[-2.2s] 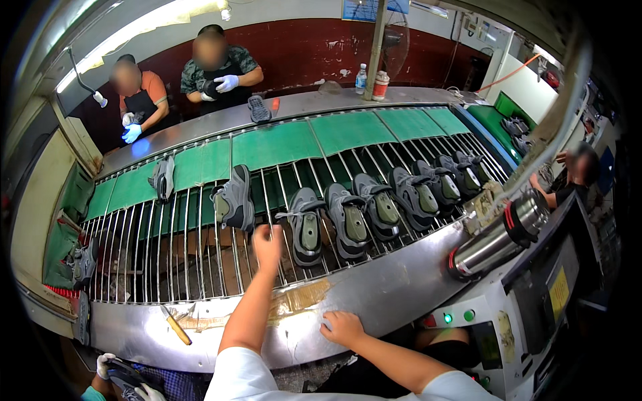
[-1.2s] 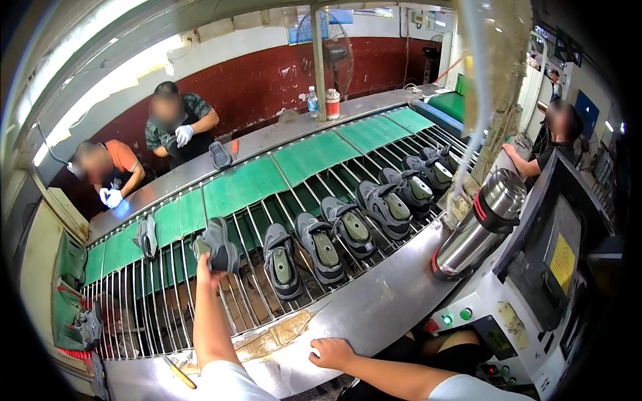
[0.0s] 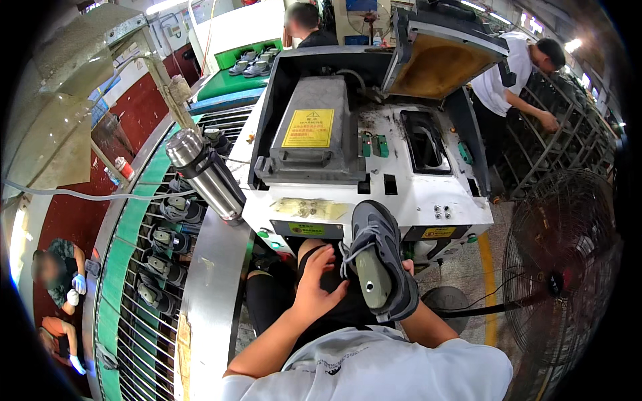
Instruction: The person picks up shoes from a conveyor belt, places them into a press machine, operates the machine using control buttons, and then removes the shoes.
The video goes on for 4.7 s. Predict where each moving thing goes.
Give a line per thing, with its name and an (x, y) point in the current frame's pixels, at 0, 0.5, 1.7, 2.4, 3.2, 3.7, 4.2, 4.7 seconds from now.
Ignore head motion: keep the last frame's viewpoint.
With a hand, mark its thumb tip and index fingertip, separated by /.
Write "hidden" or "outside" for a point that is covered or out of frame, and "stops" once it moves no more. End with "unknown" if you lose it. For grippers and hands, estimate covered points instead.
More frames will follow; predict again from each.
gray sneaker on green last: (381, 261) (368, 273) (433, 135) (430, 134) hidden hidden hidden hidden
gray sneaker on green last: hidden hidden hidden (311, 135) (320, 128) (334, 125) (295, 197) (221, 314)
left hand: (345, 279)/(337, 253) (344, 261)/(340, 260) (277, 282)/(282, 284) (389, 254)/(389, 257) (224, 310)/(229, 313) (223, 306)/(229, 309) (229, 299)/(233, 275) (213, 330)/(216, 317)
right hand: (409, 262)/(373, 251) (393, 276)/(358, 273) (426, 131)/(440, 116) (474, 243)/(473, 249) (302, 126)/(325, 104) (320, 151)/(351, 134) (310, 229)/(307, 204) (237, 295)/(232, 280)

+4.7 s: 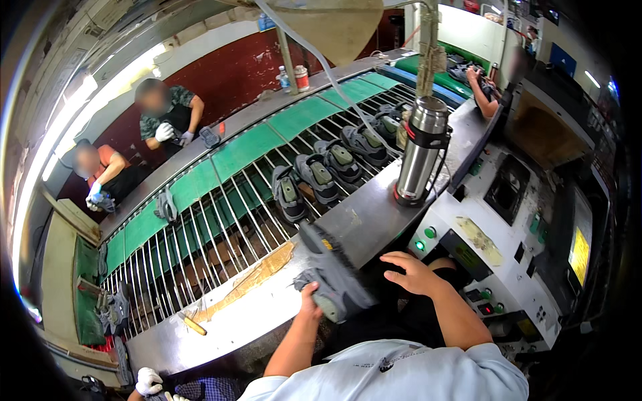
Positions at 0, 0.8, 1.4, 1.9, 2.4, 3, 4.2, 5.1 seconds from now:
gray sneaker on green last: hidden hidden hidden hidden hidden hidden (577, 242) (574, 289)
gray sneaker on green last: (333, 273) (264, 212) (266, 209) (286, 206) stops
left hand: (316, 283)/(324, 272) (258, 204)/(250, 206) (266, 217)/(250, 211) (349, 247)/(344, 236) (364, 230)/(359, 218) (363, 227)/(360, 217) (361, 229)/(358, 220) (367, 230)/(363, 221)
right hand: (389, 277)/(387, 258) (462, 339)/(463, 340) (438, 346)/(439, 350) (436, 342)/(435, 344) (431, 337)/(430, 339) (430, 333)/(428, 336) (566, 251)/(582, 249) (560, 288)/(573, 299)

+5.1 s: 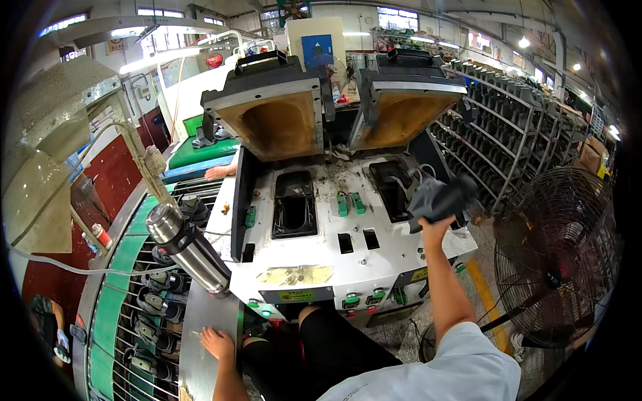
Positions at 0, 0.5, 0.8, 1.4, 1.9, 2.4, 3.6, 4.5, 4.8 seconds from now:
gray sneaker on green last: (439, 200) (285, 310) (226, 393) (151, 382) (149, 380) (145, 374) stops
left hand: (223, 332)/(214, 328) (265, 346)/(270, 312) outside/(222, 393) (138, 379)/(138, 382) (143, 376)/(135, 383) (206, 362)/(194, 358) (203, 348)/(191, 347) stops
right hand: (424, 216)/(448, 205) (317, 328)/(304, 302) (293, 351)/(285, 338) (373, 320)/(375, 317) (367, 314)/(370, 314) (371, 327)/(373, 326) (351, 323)/(351, 322) (356, 320)/(356, 319) (364, 316)/(363, 314)

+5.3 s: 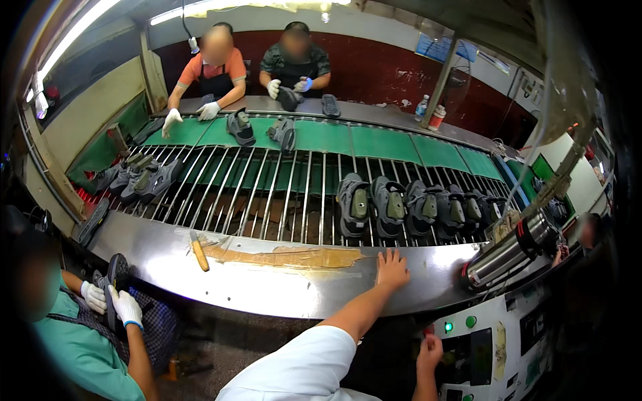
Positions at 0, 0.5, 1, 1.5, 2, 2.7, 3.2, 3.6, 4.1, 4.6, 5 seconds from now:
gray sneaker on green last: (241, 127) (241, 127) (241, 127) (244, 126) (244, 124) (249, 128) (278, 154) (331, 265) (491, 329) hidden hidden
left hand: (407, 269)/(403, 259) (294, 169)/(296, 173) (266, 134)/(260, 132) (253, 134)/(249, 123) (254, 135)/(249, 127) (252, 139)/(250, 141) (278, 146)/(272, 155) (316, 274)/(303, 281) (437, 389)/(419, 388) (408, 319)/(400, 315) (399, 296)/(389, 297)
right hand: (424, 341)/(426, 336) (332, 264)/(335, 262) (327, 268)/(331, 269) (323, 269)/(328, 270) (319, 266)/(325, 268) (316, 265)/(320, 267) (312, 262)/(317, 263) (350, 265)/(318, 255) (488, 352)/(480, 333) unknown

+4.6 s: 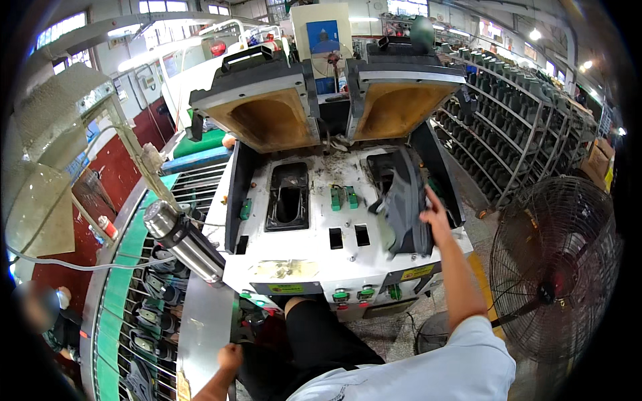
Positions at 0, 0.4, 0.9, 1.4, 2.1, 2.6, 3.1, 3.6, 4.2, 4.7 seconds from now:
gray sneaker on green last: (405, 204) (400, 167) (399, 175) (401, 175) hidden hidden hidden hidden hidden hidden
gray sneaker on green last: (140, 381) (140, 381) (140, 381) (140, 381) (140, 381) (150, 375) (155, 383) (209, 365) (295, 198) (289, 186)
left hand: (240, 344)/(238, 348) (224, 344)/(225, 351) (223, 343)/(224, 347) (370, 299)/(371, 300) (162, 367)/(149, 366) (152, 387)/(135, 382) (153, 389)/(152, 393) (213, 390)/(213, 381) (227, 341)/(231, 342) (232, 348)/(235, 351)
right hand: (422, 217)/(424, 190) (398, 163)/(410, 145) (402, 180)/(411, 170) (469, 266)/(463, 272) (396, 305)/(396, 307) (367, 321)/(368, 320) (285, 333)/(285, 325) (228, 378)/(223, 345) (302, 194)/(318, 174) (279, 184)/(299, 165)

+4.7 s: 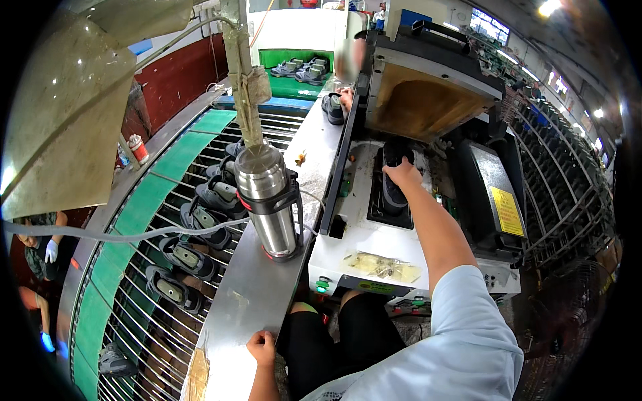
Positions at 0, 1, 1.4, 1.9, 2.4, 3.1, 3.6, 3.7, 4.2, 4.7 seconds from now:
gray sneaker on green last: (395, 176) (391, 189) hidden hidden hidden hidden hidden hidden hidden hidden
gray sneaker on green last: (117, 363) (117, 363) (117, 363) (114, 356) (134, 385) (294, 374) (285, 343) (286, 338) (285, 344) (286, 352)
left hand: (266, 333)/(269, 336) (296, 308)/(305, 300) (174, 366)/(172, 362) (125, 350)/(123, 368) outside/(143, 394) (250, 383)/(256, 374) (231, 317)/(232, 313) (234, 322)/(233, 316) (279, 346)/(262, 347) (280, 353)/(268, 352)
right hand: (385, 170)/(406, 158) (376, 338)/(376, 337) (258, 357)/(254, 353) (244, 360)/(245, 358) (237, 359)/(240, 356) (330, 329)/(304, 323) (320, 324)/(311, 326) (319, 320)/(307, 323) (327, 331)/(320, 330) (306, 376)/(297, 359)

